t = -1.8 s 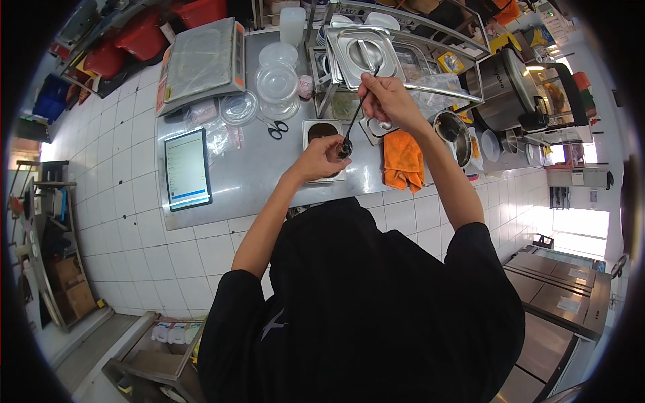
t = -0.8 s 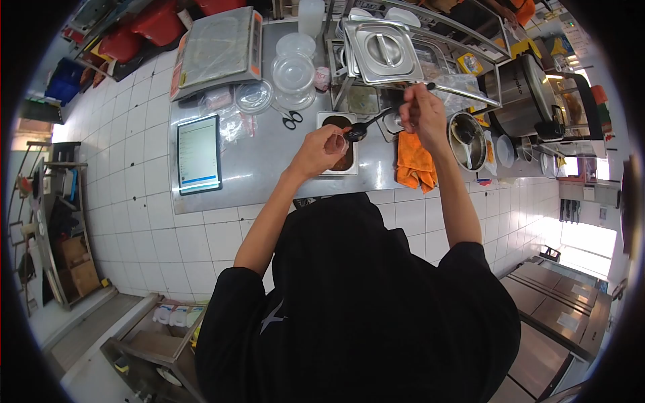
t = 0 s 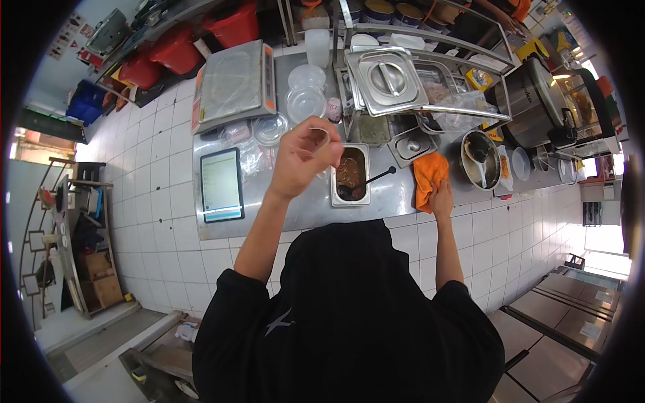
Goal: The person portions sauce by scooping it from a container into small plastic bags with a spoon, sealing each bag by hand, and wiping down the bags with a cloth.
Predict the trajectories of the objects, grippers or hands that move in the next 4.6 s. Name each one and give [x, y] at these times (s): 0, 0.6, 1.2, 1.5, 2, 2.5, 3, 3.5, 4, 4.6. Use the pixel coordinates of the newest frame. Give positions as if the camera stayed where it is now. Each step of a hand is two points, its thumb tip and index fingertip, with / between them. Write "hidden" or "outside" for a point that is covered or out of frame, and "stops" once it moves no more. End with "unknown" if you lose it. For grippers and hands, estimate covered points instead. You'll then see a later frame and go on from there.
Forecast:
small clear zip bag: [319, 146] [351, 147] [357, 153] [356, 153] [364, 158] [376, 162] [432, 160] [475, 120] [448, 70] hidden
orange cloth: [430, 179] [438, 182] [438, 182] [438, 182] [438, 182] [438, 182] [438, 182] [438, 182] [438, 181] [459, 170]
left hand: [339, 150]/[335, 141] [370, 157]/[344, 109] [359, 165]/[352, 126] [363, 160]/[354, 124] [351, 142]/[351, 140] [364, 147]/[365, 143] [426, 154]/[428, 148] [476, 132]/[472, 124] [437, 197]/[436, 174] [458, 167]/[454, 161]
right hand: [433, 184]/[443, 180] [365, 152]/[370, 144] [381, 136]/[381, 136] [380, 139]/[380, 140] [385, 141]/[383, 141] [395, 150]/[395, 146] [438, 159]/[438, 154] [482, 114]/[480, 115] [439, 60]/[439, 61] [469, 160]/[463, 157]

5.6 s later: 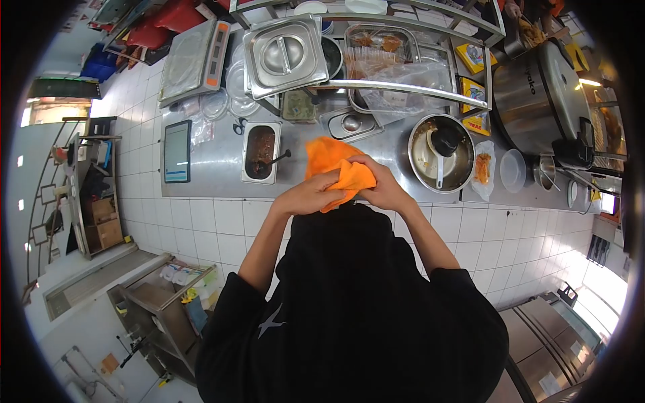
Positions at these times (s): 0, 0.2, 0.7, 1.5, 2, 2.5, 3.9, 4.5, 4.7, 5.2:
orange cloth: [338, 173] [359, 181] [347, 195] [372, 188] [360, 185] [361, 188] [316, 174] stops
left hand: [348, 190]/[347, 189] [335, 204]/[340, 195] [324, 138]/[375, 158] [385, 174]/[388, 157] [374, 167]/[368, 155] [370, 169]/[371, 164] [218, 134]/[216, 133] [165, 153]/[165, 146] [162, 144]/[161, 133] [164, 142]/[162, 135]
right hand: [354, 187]/[353, 160] [378, 164]/[367, 165] [368, 186]/[359, 176] [388, 167]/[380, 160] [370, 162]/[377, 156] [379, 152]/[382, 150] [203, 180]/[201, 177] [194, 184]/[197, 184] [200, 184]/[202, 184] [202, 178]/[204, 178]

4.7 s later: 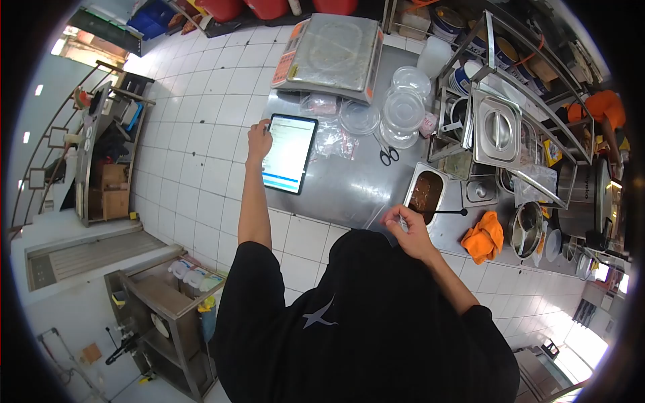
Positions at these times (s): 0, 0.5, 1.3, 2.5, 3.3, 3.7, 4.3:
small clear zip bag: [383, 222] [387, 213] [394, 220] [395, 229] [396, 224] [405, 220] [413, 210]
left hand: [265, 134]/[266, 120] [289, 136]/[288, 125] [317, 149]/[302, 143] [393, 219]/[392, 218] [388, 232]/[380, 235] [288, 161]/[279, 156] [411, 221]/[400, 224]
right hand: [388, 221]/[389, 222] [394, 215]/[395, 216] [404, 224]/[404, 223] [398, 231]/[408, 222] [400, 225]/[406, 228] [408, 224]/[414, 227] [412, 219]/[414, 222]

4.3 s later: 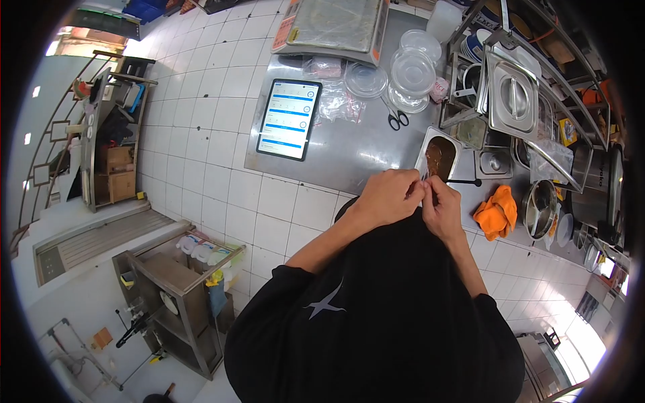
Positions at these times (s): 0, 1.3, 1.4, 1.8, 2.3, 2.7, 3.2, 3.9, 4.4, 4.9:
black long-handled spoon: [458, 181] [458, 181] [458, 181] [458, 181] [451, 180] [448, 173] [451, 192] [453, 173] [470, 178] [497, 183]
small clear zip bag: [424, 175] [423, 204] [421, 199] [413, 184] [404, 169] [407, 171] [414, 183] [393, 166] [389, 152] [425, 154]
rectangular steel sauce pan: [438, 158] [438, 158] [438, 158] [438, 158] [438, 158] [438, 158] [443, 174] [437, 163] stops
left hand: [421, 188]/[409, 190] [421, 203]/[427, 187] [417, 202]/[426, 188] [414, 204]/[425, 194] [410, 156]/[409, 158] [414, 155]/[414, 156] [421, 168]/[420, 169] [401, 151]/[399, 153] [403, 157]/[398, 150] [428, 158]/[431, 146]
right hand: [423, 186]/[425, 189] [407, 211]/[412, 208] [404, 215]/[410, 211] [401, 226]/[411, 217] [464, 175]/[457, 174] [452, 174]/[445, 171] [458, 187]/[444, 189] [470, 174]/[455, 174] [494, 188]/[481, 186] [522, 202]/[510, 197]

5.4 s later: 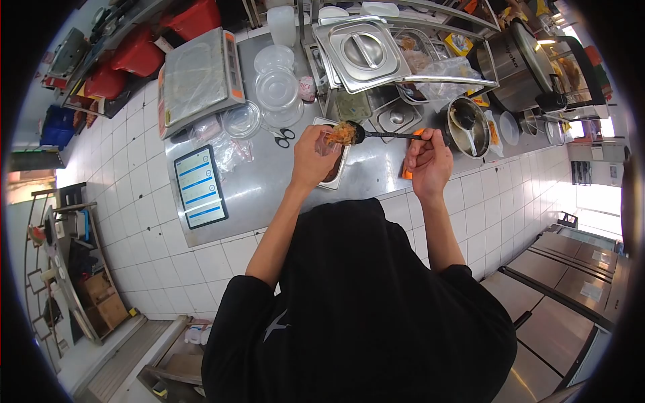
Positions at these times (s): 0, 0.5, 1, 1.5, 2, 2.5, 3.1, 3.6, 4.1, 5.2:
black long-handled spoon: [387, 135] [383, 141] [365, 150] [357, 146] [367, 140] [367, 132] [345, 134] stops
small clear zip bag: [326, 147] [327, 148] [331, 148] [329, 148] [329, 147] [299, 158] [300, 166] [344, 152] [378, 163] [333, 162]
orange cloth: [412, 156] [412, 156] [412, 156] [412, 156] [412, 156] [412, 156] [428, 155] [420, 156] [405, 166] [404, 147]
left hand: [339, 147]/[332, 132] [341, 150]/[332, 133] [340, 152]/[331, 136] [340, 153]/[331, 141] [339, 149]/[332, 138] [313, 153]/[304, 147] [318, 166]/[309, 155] [365, 161]/[357, 149] [385, 167]/[383, 154] [320, 160]/[320, 150]
right hand: [442, 133]/[425, 138] [431, 139]/[411, 146] [381, 150]/[374, 154] [376, 141]/[370, 148] [395, 133]/[382, 145] [400, 118]/[385, 130] [393, 145]/[396, 145] [427, 160]/[427, 159] [442, 163]/[437, 160] [352, 160]/[355, 158]

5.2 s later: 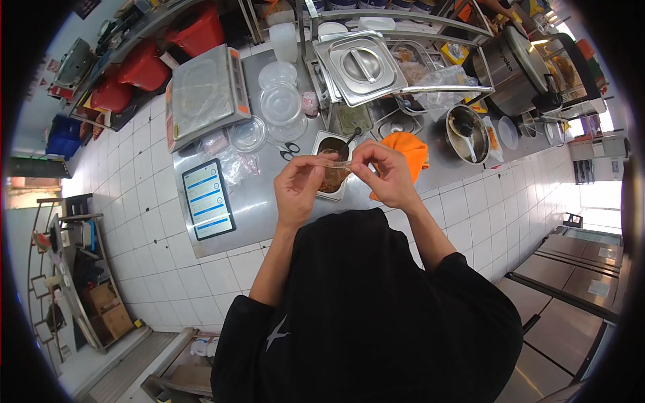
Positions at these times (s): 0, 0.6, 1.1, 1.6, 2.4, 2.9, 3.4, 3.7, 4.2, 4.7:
small clear zip bag: [336, 171] [344, 175] [373, 169] [447, 79] [388, 54] hidden hidden hidden hidden hidden
left hand: [323, 170]/[323, 160] [337, 174]/[337, 169] [372, 169]/[372, 163] [419, 142]/[414, 132] [420, 160]/[418, 159] [421, 151]/[416, 150] [407, 150]/[403, 151] stops
right hand: [353, 168]/[356, 167] [352, 176]/[355, 172] [378, 170]/[381, 166] [456, 71]/[451, 73] [390, 52]/[392, 50] [373, 43]/[377, 43] [400, 47]/[401, 44] [403, 44]/[403, 45] [399, 47]/[401, 44] [396, 56]/[394, 53]

